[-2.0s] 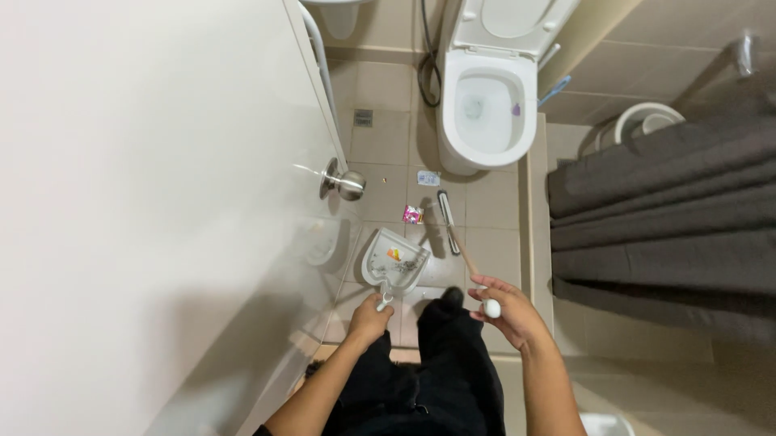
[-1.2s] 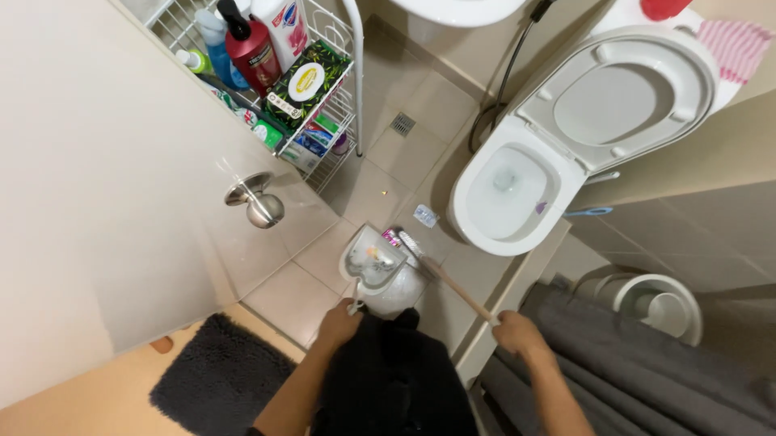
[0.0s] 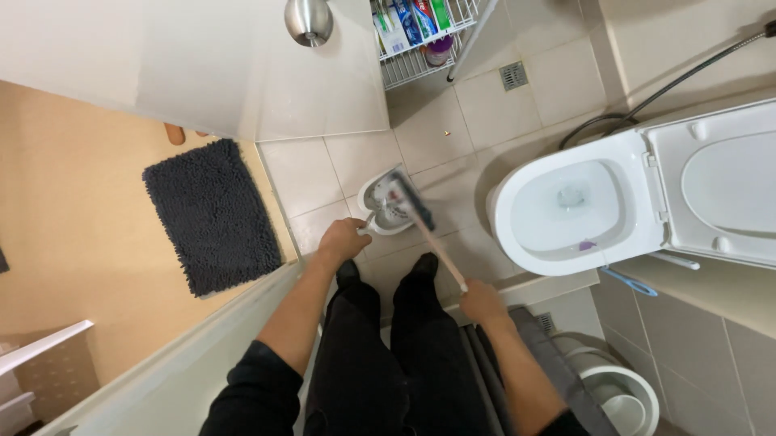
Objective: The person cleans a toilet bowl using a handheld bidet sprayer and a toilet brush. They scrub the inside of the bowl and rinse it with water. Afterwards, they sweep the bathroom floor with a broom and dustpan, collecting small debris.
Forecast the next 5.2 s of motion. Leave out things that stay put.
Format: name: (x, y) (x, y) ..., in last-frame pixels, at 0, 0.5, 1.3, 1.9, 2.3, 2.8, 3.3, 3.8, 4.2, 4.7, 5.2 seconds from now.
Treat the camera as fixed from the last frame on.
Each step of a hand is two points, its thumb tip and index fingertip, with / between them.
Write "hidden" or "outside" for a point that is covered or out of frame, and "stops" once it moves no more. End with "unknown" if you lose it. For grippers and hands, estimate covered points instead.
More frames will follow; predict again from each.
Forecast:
broom with wooden handle: (433, 242) (489, 151) (425, 182) (446, 170) (460, 160) (423, 211) (406, 228) (448, 169) (441, 185) (423, 211) (453, 155)
white long-handled dustpan: (387, 203) (380, 200) (358, 211) (357, 213) (358, 210) (358, 215) (351, 226) (347, 223) (350, 217) (351, 214) (350, 208)
pink wrapper: (394, 201) (373, 217) stops
white and blue wrapper: (410, 201) (372, 224) stops
small orange-yellow scrap: (383, 196) (367, 204) stops
left hand: (368, 240)/(363, 224) (363, 250)/(354, 238) (359, 263)/(348, 254) (363, 258)/(351, 251) (369, 256)/(358, 250) (365, 261)/(356, 253) (344, 275)/(336, 263) (341, 265)/(333, 253) (350, 263)/(343, 254) (359, 261)/(348, 252) (357, 258)/(347, 248)
right hand: (465, 293)/(467, 283) (508, 207)/(514, 205) (459, 225)/(461, 220) (474, 211)/(479, 206) (520, 201)/(525, 196) (496, 242)/(499, 237) (469, 262)/(472, 256) (483, 213)/(488, 208) (507, 217)/(513, 213) (496, 242)/(496, 232) (487, 193)/(495, 194)

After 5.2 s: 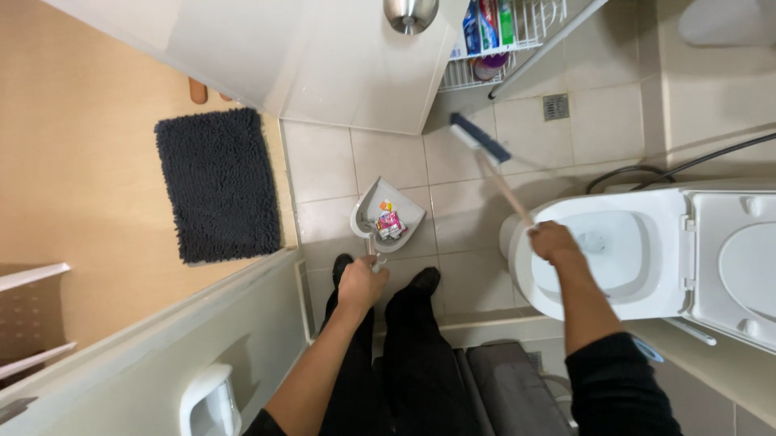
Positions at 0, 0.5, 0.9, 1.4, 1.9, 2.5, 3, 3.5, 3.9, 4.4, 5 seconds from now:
broom with wooden handle: (500, 180) (481, 209) (444, 220) (456, 200) (470, 211) (484, 221) (430, 255) (443, 253) (494, 221) (472, 195) (465, 231)
white long-handled dustpan: (386, 217) (381, 217) (374, 219) (372, 221) (371, 223) (374, 223) (370, 225) (368, 226) (367, 228) (369, 227) (372, 225)
pink wrapper: (388, 223) (388, 223) (388, 223) (388, 223) (388, 223) (388, 223) (372, 221) (353, 231) stops
left hand: (384, 272)/(372, 258) (371, 271)/(361, 257) (371, 273)/(362, 259) (371, 273)/(361, 260) (371, 275)/(360, 261) (358, 277)/(351, 261) (344, 280)/(342, 263) (349, 278)/(345, 262) stops
right hand: (529, 229)/(535, 231) (554, 275)/(556, 268) (498, 266)/(502, 265) (498, 246)/(496, 242) (535, 271)/(537, 264) (533, 304)/(541, 298) (508, 348)/(514, 340) (490, 302)/(494, 299) (553, 298)/(556, 306) (486, 244)/(485, 260) (503, 317)/(503, 320)

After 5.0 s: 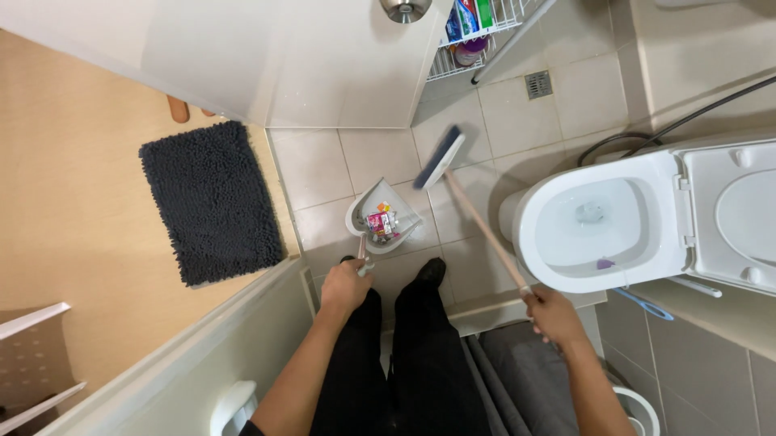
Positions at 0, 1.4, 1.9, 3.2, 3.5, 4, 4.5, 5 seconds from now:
broom with wooden handle: (473, 213) (428, 227) (515, 199) (488, 150) (482, 188) (439, 240) (466, 235) (423, 251)
white long-handled dustpan: (381, 218) (374, 224) (356, 228) (369, 208) (368, 210) (369, 215) (366, 215) (360, 222)
left hand: (370, 275)/(362, 263) (376, 277)/(366, 262) (335, 278)/(329, 263) (354, 265)/(347, 253) (354, 268)/(347, 254) stops
right hand: (522, 292)/(522, 296) (473, 288)/(475, 299) (546, 265)/(554, 262) (528, 191)/(532, 189) (526, 242)/(529, 242) (516, 315)/(513, 297) (495, 309)/(498, 311) (491, 336)/(494, 316)

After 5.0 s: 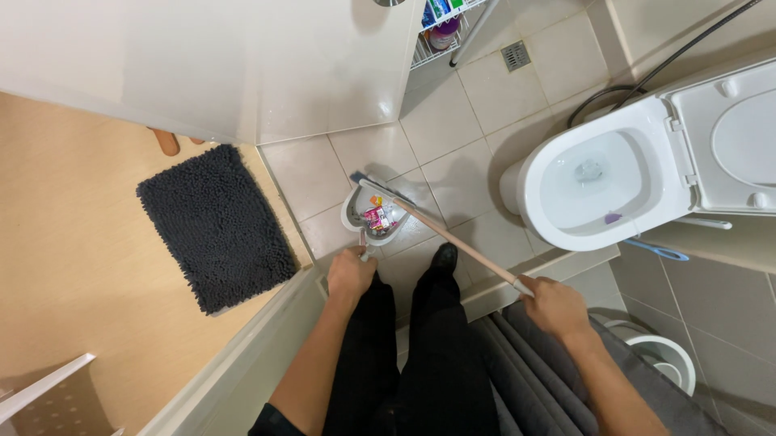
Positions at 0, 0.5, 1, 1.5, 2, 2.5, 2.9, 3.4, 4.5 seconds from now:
broom with wooden handle: (439, 229) (441, 258) (413, 235) (486, 176) (479, 183) (410, 237) (445, 237) (468, 175) (441, 208)
white long-handled dustpan: (373, 212) (368, 223) (354, 226) (355, 226) (357, 218) (356, 223) (351, 222) (345, 222) (339, 222)
left hand: (373, 260)/(363, 248) (345, 293)/(336, 278) (341, 281)/(335, 267) (341, 280)/(334, 266) (350, 278)/(341, 263) (352, 281)/(344, 267) (350, 281)/(341, 267) (348, 279)/(342, 266) (345, 276)/(340, 265)
right hand: (521, 297)/(519, 278) (542, 338)/(540, 314) (467, 282)/(470, 276) (541, 245)/(549, 238) (509, 243)/(512, 235) (467, 296)/(466, 287) (556, 303)/(550, 294) (536, 231)/(531, 232) (520, 277)/(522, 278)

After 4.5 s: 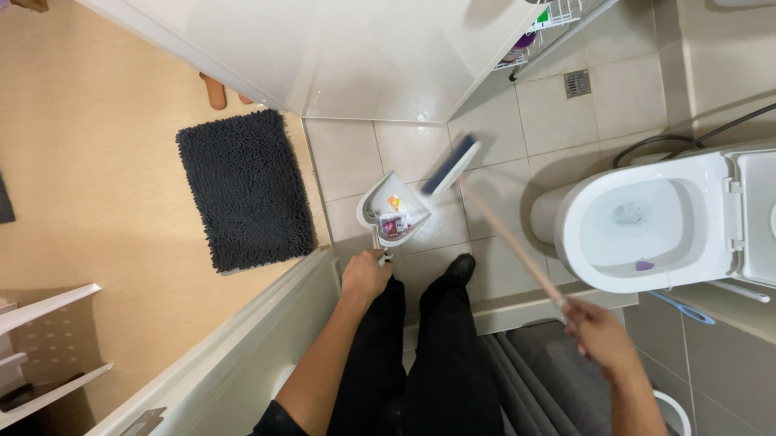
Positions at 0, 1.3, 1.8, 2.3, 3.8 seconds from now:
broom with wooden handle: (493, 219) (457, 260) (519, 291) (571, 241) outside
white long-handled dustpan: (392, 211) (394, 211) (408, 214) (325, 206) (29, 252)
pink wrapper: (390, 225) (390, 225) (411, 219) (345, 190) (135, 223)
white and blue wrapper: (398, 219) hidden (420, 215) (352, 177) hidden
small orange-yellow scrap: (394, 201) (394, 201) (408, 194) (322, 169) (136, 226)
left hand: (388, 266)/(382, 253) (386, 264)/(380, 250) (354, 288)/(346, 273) (309, 333)/(301, 317) (93, 262)/(94, 265)
right hand: (564, 304)/(562, 305) (538, 329)/(535, 326) (651, 376)/(646, 358) (727, 290)/(722, 268) outside

